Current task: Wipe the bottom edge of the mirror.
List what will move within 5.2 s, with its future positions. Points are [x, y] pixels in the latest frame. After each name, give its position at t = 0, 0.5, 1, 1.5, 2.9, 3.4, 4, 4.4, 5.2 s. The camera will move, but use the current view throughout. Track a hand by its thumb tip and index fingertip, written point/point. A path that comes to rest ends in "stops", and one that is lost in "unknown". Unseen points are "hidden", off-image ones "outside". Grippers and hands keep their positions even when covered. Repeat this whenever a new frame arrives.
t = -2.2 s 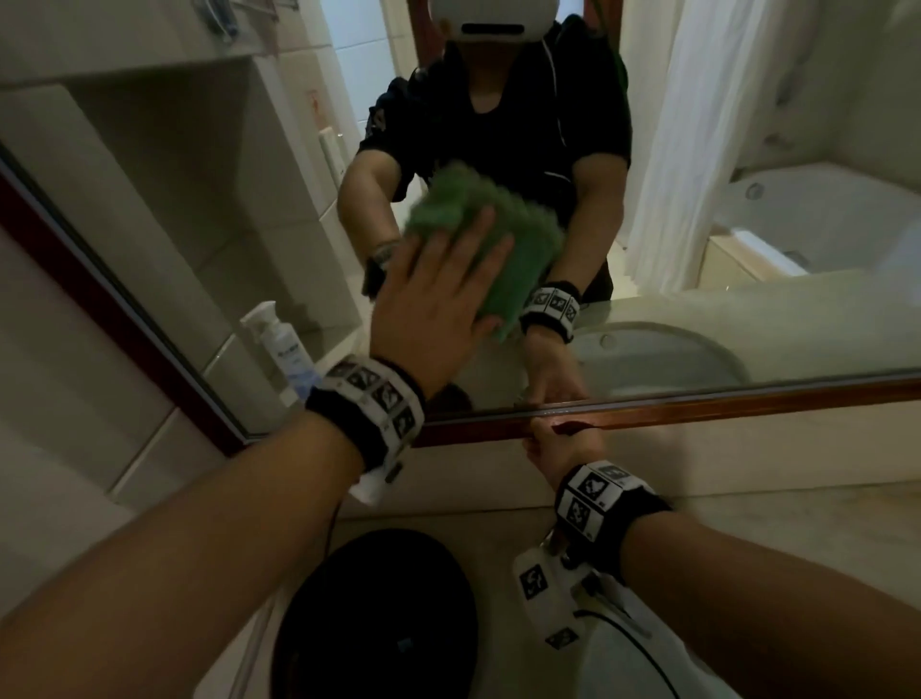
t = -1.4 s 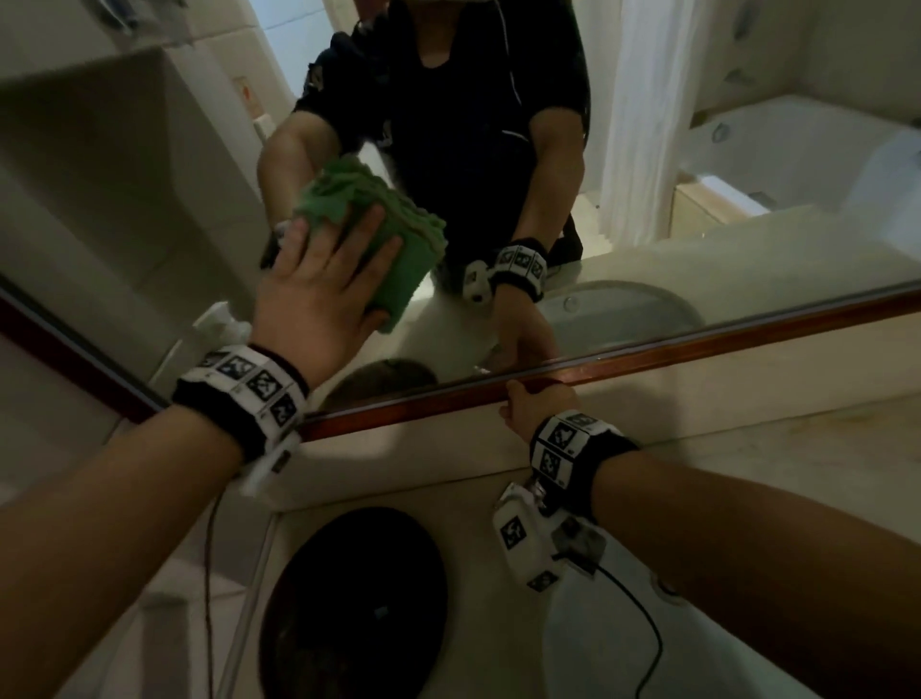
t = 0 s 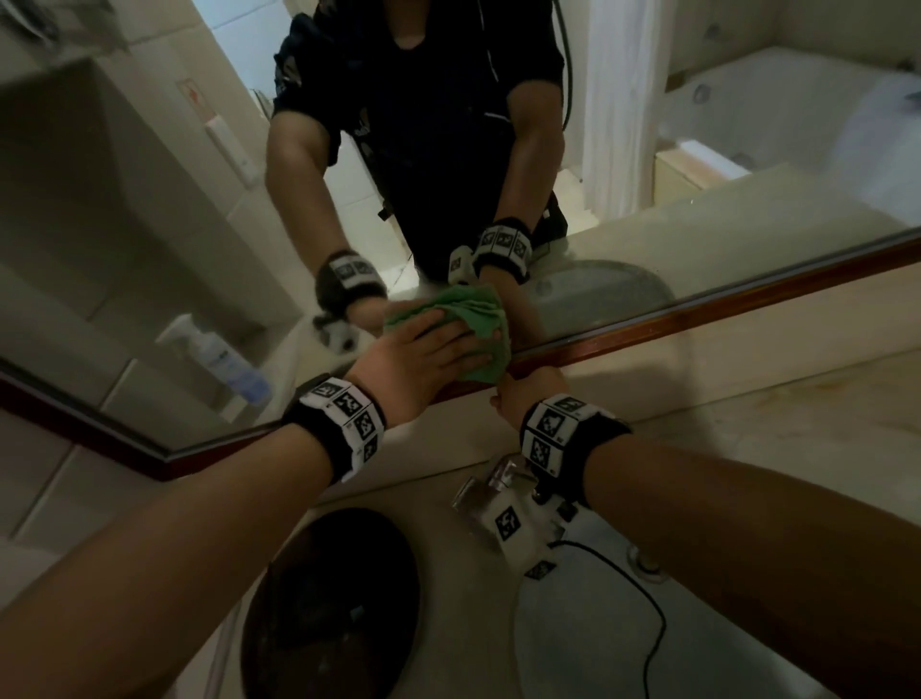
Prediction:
green cleaning cloth: [453, 339] [426, 344] [451, 217] [486, 304] [594, 302] [553, 217] [547, 296] [611, 159] [605, 271]
left hand: [444, 372]/[475, 349] [413, 374]/[456, 343] [470, 268]/[482, 197] [462, 332]/[507, 288] [587, 333]/[612, 312] [543, 278]/[580, 204] [522, 334]/[565, 294] [608, 227]/[641, 145] [605, 312]/[634, 268]
right hand: [501, 380]/[505, 366] [517, 361]/[531, 377] [514, 359]/[536, 378] [525, 363]/[537, 381] [603, 330]/[609, 334] [613, 334]/[620, 347] [614, 334]/[619, 344] [617, 334]/[624, 346] [716, 308]/[762, 309]

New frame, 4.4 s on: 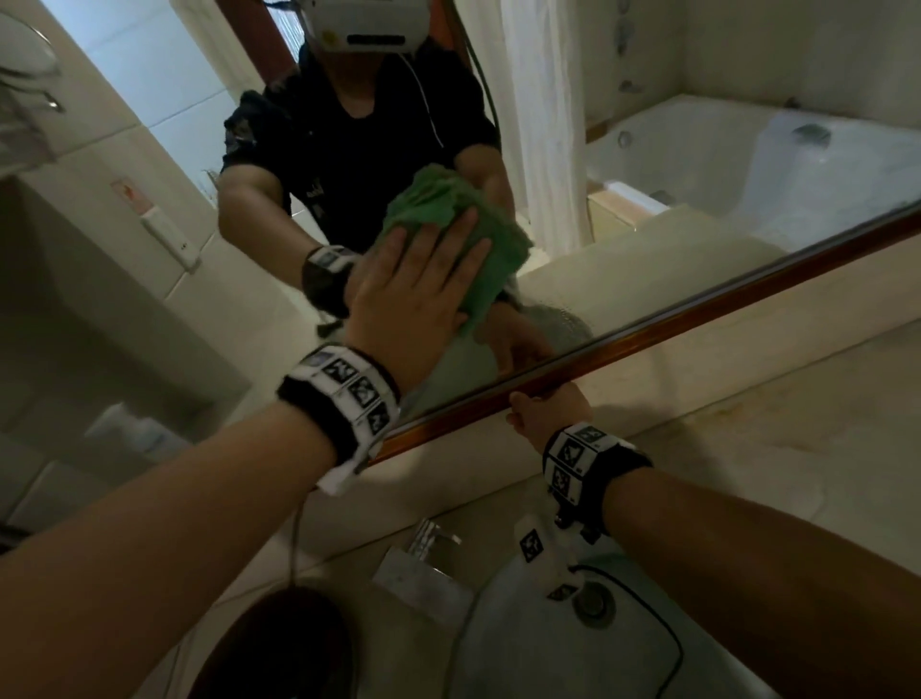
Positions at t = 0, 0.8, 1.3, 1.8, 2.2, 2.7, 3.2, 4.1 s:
green cleaning cloth: [453, 248] [478, 339] [560, 306] [532, 343] [614, 247] [579, 308] [691, 240] [696, 270]
left hand: [464, 305]/[477, 235] [482, 376]/[505, 333] [563, 343]/[585, 301] [530, 372]/[553, 334] [593, 300]/[631, 244] [558, 353]/[594, 300] [681, 286]/[727, 235] [695, 310]/[726, 268]
right hand: [513, 388]/[523, 399] [591, 358]/[636, 354] unknown

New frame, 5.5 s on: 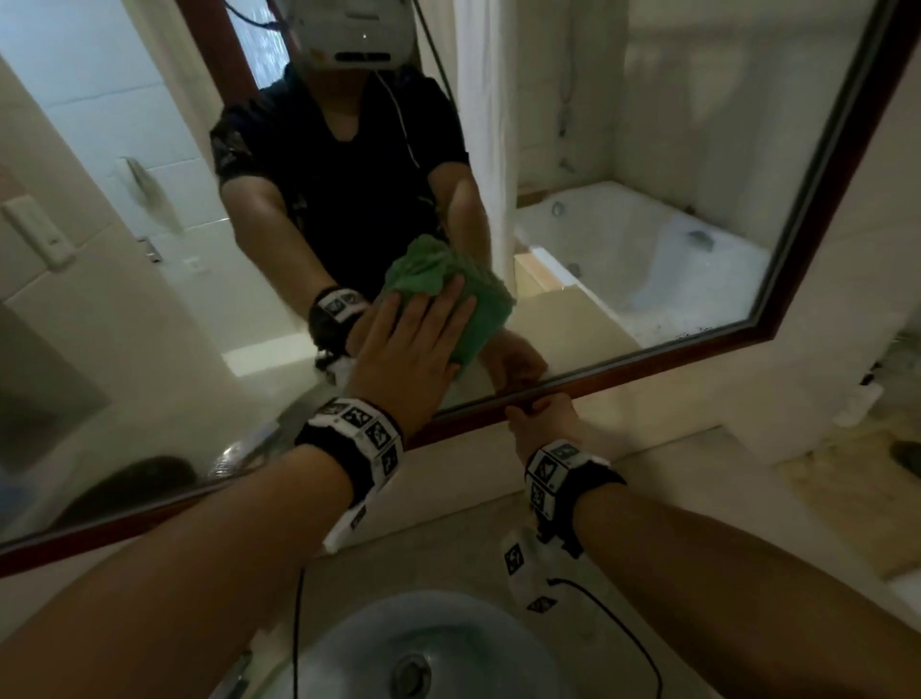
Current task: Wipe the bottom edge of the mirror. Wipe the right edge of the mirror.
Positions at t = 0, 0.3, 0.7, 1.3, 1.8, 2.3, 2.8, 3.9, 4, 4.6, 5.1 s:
green cleaning cloth: [446, 300] [471, 329] [562, 286] [568, 333] [554, 364] [676, 311] [641, 309] [675, 311] [700, 312] [748, 269] [790, 172]
left hand: [458, 359]/[465, 291] [468, 379]/[486, 321] [553, 343]/[581, 281] [550, 372]/[571, 333] [534, 394]/[557, 366] [662, 350]/[703, 320] [625, 340]/[648, 309] [669, 345]/[672, 326] [693, 346]/[719, 320] [737, 305]/[783, 267] [790, 215]/[802, 166]
right hand: [510, 402]/[535, 407] [514, 403]/[538, 411] [568, 384]/[595, 395] [583, 389]/[613, 398] [602, 388]/[625, 395] [629, 377]/[633, 384] [634, 376]/[639, 383] [670, 361]/[665, 375] [674, 366]/[670, 381] [666, 357]/[673, 378] [731, 304]/[739, 319]

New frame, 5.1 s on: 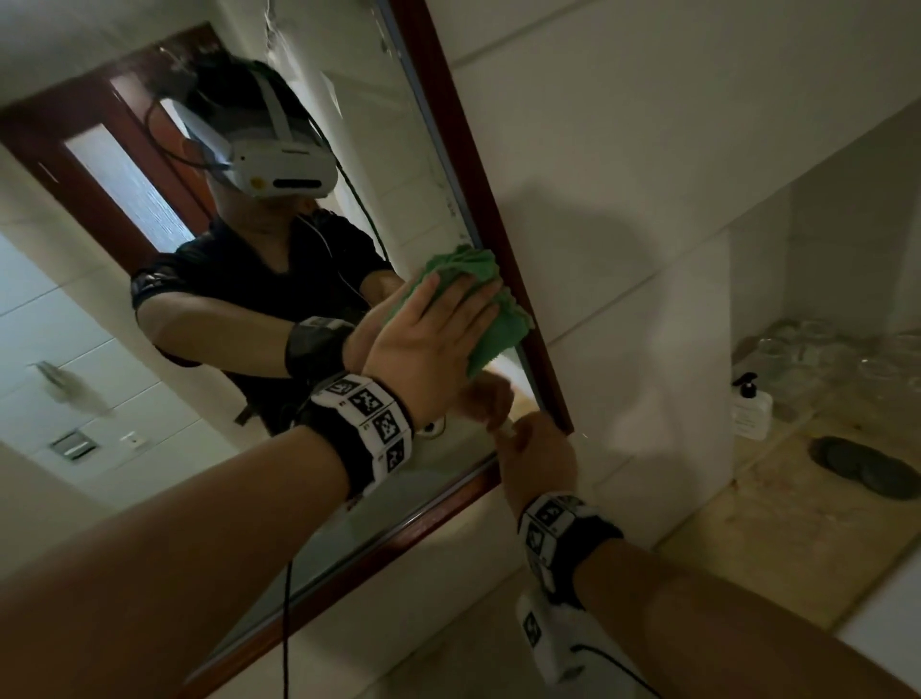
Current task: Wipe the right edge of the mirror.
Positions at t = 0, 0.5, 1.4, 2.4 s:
green cleaning cloth: [468, 307] [435, 236] [382, 114] outside
left hand: [479, 350]/[484, 294] [471, 278]/[445, 207] [433, 167]/[394, 63] outside
right hand: [497, 425]/[511, 438] [506, 281]/[511, 268] [489, 229]/[482, 205] outside

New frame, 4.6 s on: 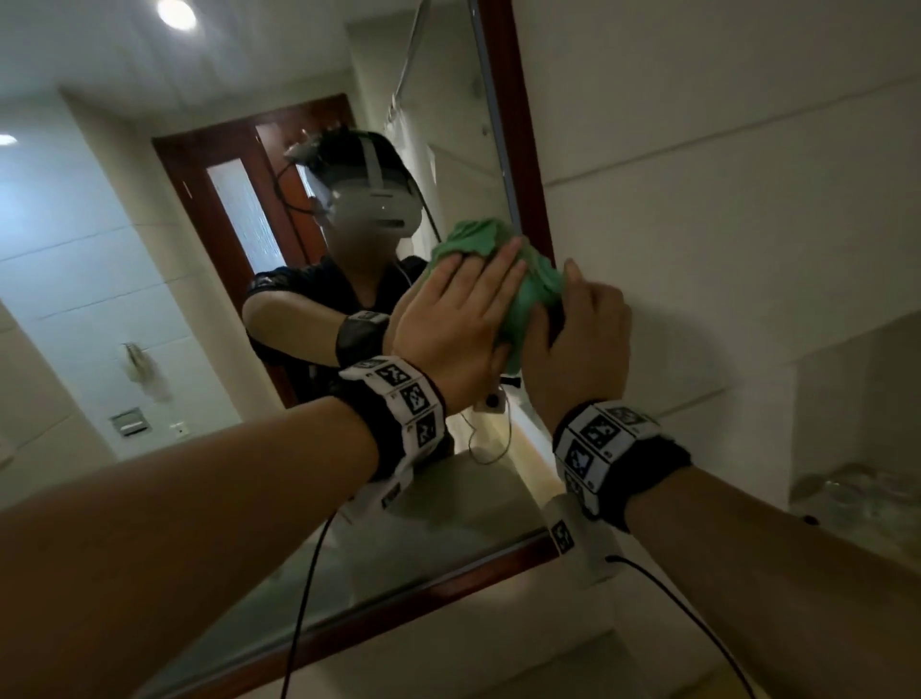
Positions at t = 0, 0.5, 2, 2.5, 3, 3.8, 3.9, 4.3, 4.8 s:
green cleaning cloth: [492, 285] outside [486, 87] [515, 208] [479, 74] [513, 223] [505, 188] [539, 339] [540, 346]
left hand: [511, 337]/[508, 262] [486, 38]/outside unknown
right hand: [541, 307]/[567, 266] [482, 51]/outside [498, 20]/[520, 42] [516, 183]/[539, 186] [484, 46]/outside [511, 232]/[507, 212] [508, 194]/[499, 171] [540, 367]/[529, 344] [538, 369]/[535, 355]

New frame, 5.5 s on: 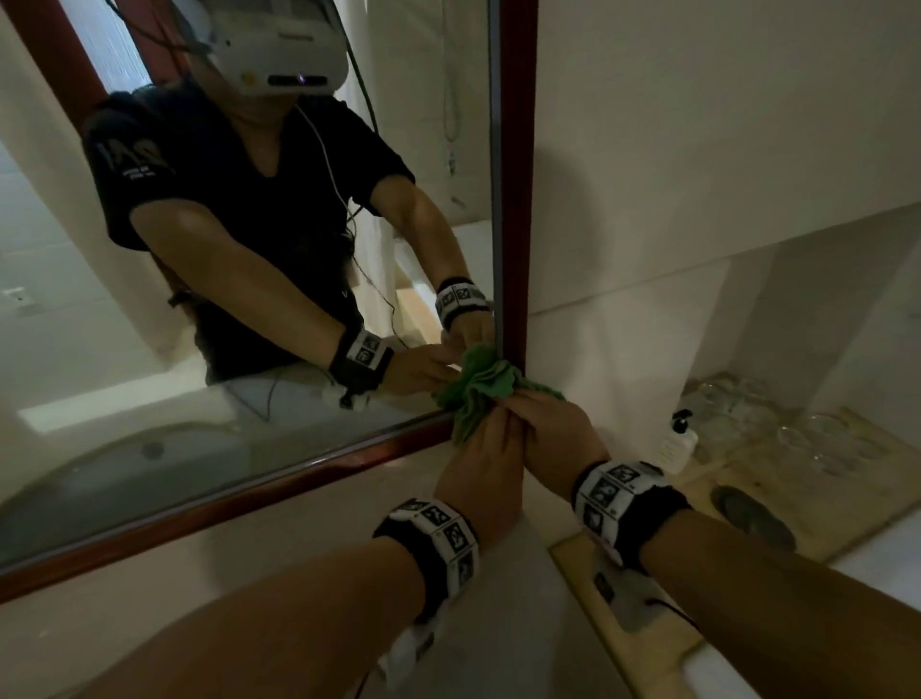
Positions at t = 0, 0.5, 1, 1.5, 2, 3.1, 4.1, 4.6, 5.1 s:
green cleaning cloth: [492, 392] [479, 393] [344, 457] [329, 445] [188, 493] outside outside outside outside
left hand: [511, 484]/[521, 424] [502, 441]/[507, 420] [346, 483]/[358, 464] [339, 478]/[354, 467] [216, 519]/[234, 510] outside outside outside outside
right hand: [510, 417]/[491, 395] [521, 391]/[522, 384] [398, 449]/[394, 443] [383, 456]/[389, 475] [233, 498]/[250, 508] [32, 555]/[72, 577] outside/[37, 592] outside outside

